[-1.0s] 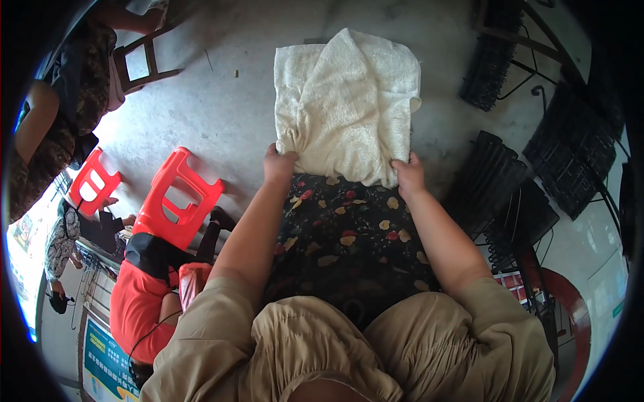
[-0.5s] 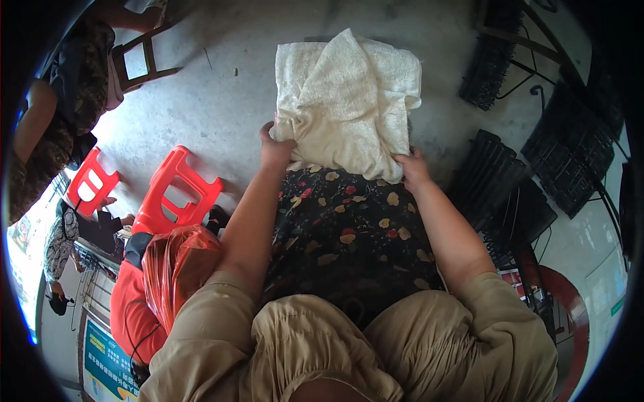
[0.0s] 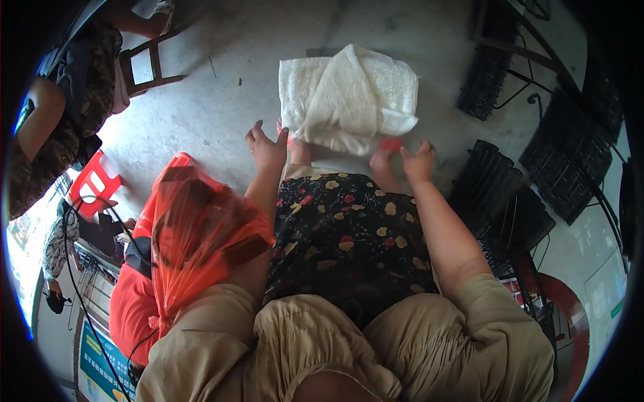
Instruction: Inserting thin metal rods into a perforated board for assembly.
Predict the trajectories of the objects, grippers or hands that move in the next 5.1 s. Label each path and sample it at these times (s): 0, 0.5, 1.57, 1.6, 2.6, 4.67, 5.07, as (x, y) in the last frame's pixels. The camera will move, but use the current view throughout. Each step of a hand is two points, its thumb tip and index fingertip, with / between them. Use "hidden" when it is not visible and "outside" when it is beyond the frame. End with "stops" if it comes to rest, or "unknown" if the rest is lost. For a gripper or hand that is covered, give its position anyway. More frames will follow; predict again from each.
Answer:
white towel: (347, 99) (348, 92) (343, 93) (344, 93) (337, 122) (336, 94) (336, 94)
left hand: (285, 133)/(258, 123) (323, 127)/(318, 118) (310, 125)/(298, 112) (310, 125)/(298, 114) (324, 180)/(325, 164) unknown
right hand: (403, 150)/(421, 140) (362, 130)/(364, 120) (385, 119)/(397, 106) (383, 117)/(394, 106) (374, 173)/(366, 167) (469, 42)/(479, 37) (489, 151)/(500, 120)

